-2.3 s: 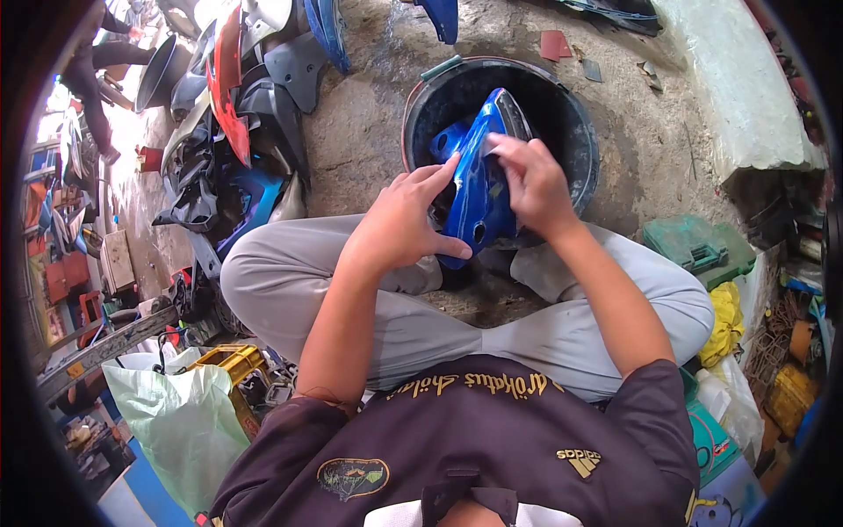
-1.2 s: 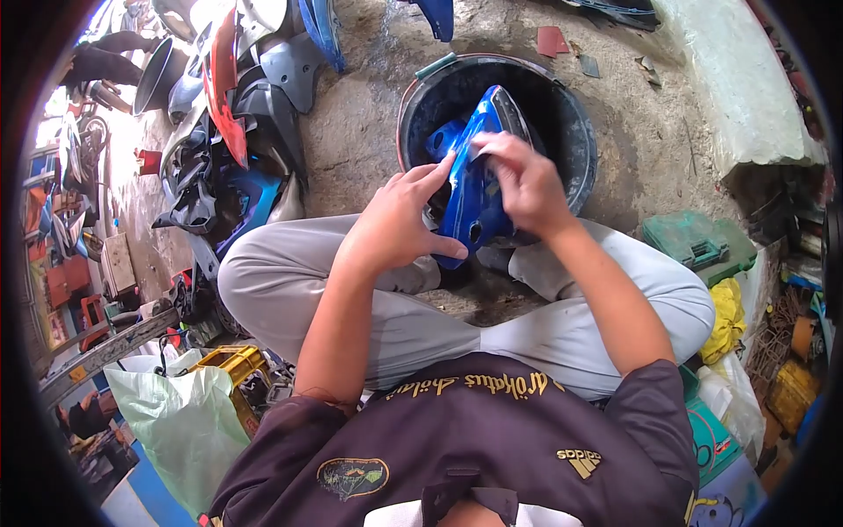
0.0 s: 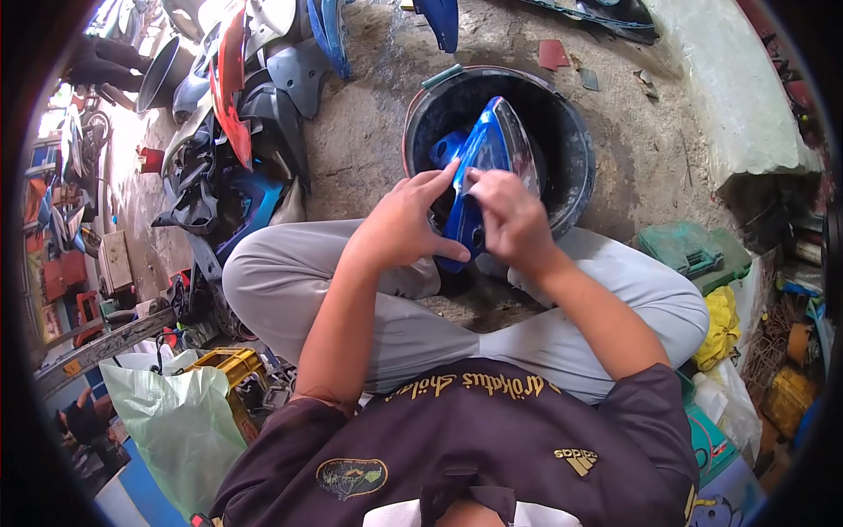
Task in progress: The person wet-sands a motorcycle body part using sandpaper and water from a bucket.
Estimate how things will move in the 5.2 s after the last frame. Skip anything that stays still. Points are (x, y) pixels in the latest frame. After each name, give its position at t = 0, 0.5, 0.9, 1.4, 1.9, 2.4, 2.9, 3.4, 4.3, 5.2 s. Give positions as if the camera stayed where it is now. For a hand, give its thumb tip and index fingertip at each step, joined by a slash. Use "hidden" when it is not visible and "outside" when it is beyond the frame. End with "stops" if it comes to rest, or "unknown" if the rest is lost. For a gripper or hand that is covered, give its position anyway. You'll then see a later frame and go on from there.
blue motorcycle body panel: (485, 165) (476, 188) (475, 187) (482, 166) (485, 165) (483, 164) (481, 163) (481, 181) stops
small piece of sandpaper: (469, 180) (475, 173) (486, 165) (475, 181) (459, 192) (489, 157) (459, 184) (494, 155) (495, 159) (487, 159)
right hand: (483, 203)/(474, 185) (487, 192)/(481, 177) (497, 187)/(492, 173) (495, 195)/(483, 187) (470, 210)/(466, 200) (494, 178)/(490, 160) (485, 202)/(469, 184) (502, 171)/(495, 154) (505, 181)/(493, 168) (505, 174)/(493, 162)

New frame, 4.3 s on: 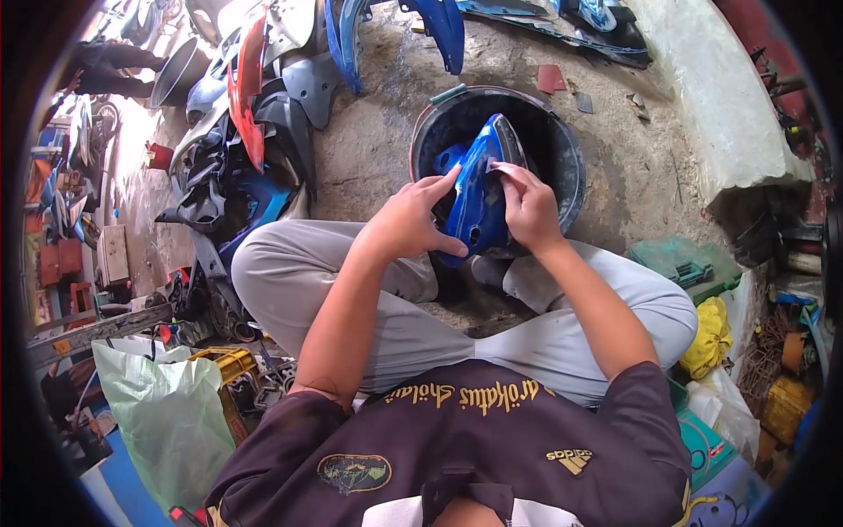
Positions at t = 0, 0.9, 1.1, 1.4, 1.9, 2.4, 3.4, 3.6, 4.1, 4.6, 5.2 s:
small piece of sandpaper: (494, 166) (487, 167) (490, 164) (486, 203) (497, 187) (499, 160) (505, 196) (496, 139) (499, 160) (500, 193) (498, 192)
right hand: (502, 187)/(492, 174) (503, 181)/(492, 169) (506, 177)/(496, 165) (494, 226)/(490, 208) (503, 207)/(499, 183) (504, 179)/(502, 154) (505, 212)/(504, 185) (498, 150)/(496, 130) (500, 179)/(498, 152) (500, 216)/(498, 191) (497, 213)/(497, 185)

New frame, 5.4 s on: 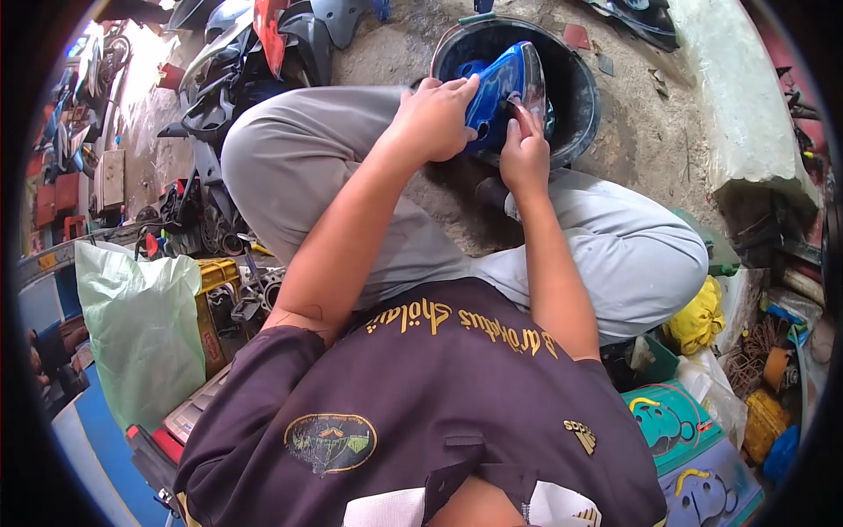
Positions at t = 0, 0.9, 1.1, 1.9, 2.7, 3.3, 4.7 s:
small piece of sandpaper: (515, 103) (516, 83) (520, 87) (506, 85) (519, 77) (516, 76) (510, 78)
left hand: (468, 137)/(473, 75) (495, 110)/(487, 73) (492, 118)/(487, 71) (488, 126)/(485, 68) (487, 119)/(482, 68) stops
right hand: (512, 119)/(513, 97) (519, 103)/(512, 82) (527, 107)/(517, 86) (510, 105)/(502, 82) (517, 95)/(512, 76) (520, 91)/(512, 70) (516, 99)/(509, 72)

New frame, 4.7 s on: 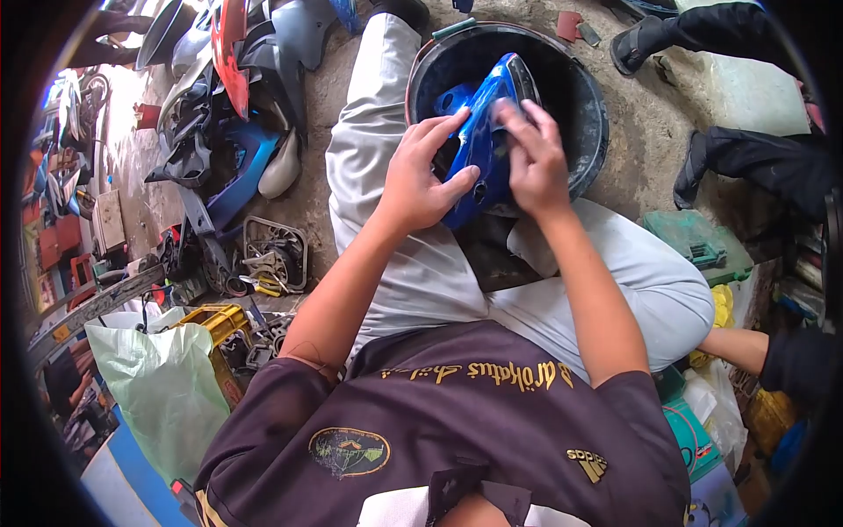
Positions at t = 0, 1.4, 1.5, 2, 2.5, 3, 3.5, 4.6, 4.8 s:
small piece of sandpaper: (501, 113) (482, 120) (509, 107) (509, 111) (477, 127) (511, 115) (508, 118) (503, 103) (502, 102)
right hand: (510, 139)/(498, 107) (497, 142)/(484, 111) (515, 130)/(506, 104) (518, 131)/(509, 105) (489, 157)/(475, 130) (521, 136)/(508, 111) (517, 140)/(507, 118) (498, 117)/(500, 101) (496, 115)/(500, 99)

